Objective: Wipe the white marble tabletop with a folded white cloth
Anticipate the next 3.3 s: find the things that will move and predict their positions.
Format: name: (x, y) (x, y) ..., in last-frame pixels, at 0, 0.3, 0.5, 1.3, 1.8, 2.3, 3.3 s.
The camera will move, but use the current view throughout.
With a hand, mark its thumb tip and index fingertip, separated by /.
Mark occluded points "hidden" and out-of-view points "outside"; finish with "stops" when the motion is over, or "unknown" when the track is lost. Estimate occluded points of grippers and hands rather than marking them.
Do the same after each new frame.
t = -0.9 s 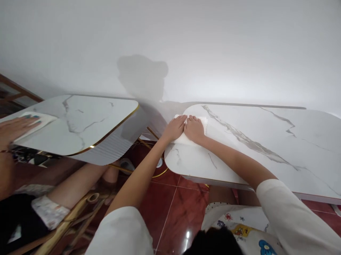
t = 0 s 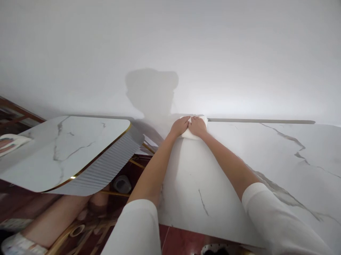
folded white cloth: (193, 127) (200, 127) (201, 126) (192, 153) (186, 180) (188, 195) (199, 148)
left hand: (187, 121)/(191, 117) (194, 121)/(197, 117) (197, 121)/(200, 117) (186, 146)/(191, 137) (177, 171)/(184, 157) (181, 184)/(187, 167) (193, 141)/(197, 133)
right hand: (190, 122)/(192, 118) (198, 122)/(198, 117) (199, 122)/(201, 116) (189, 148)/(192, 137) (179, 176)/(185, 158) (184, 191)/(187, 170) (197, 143)/(197, 135)

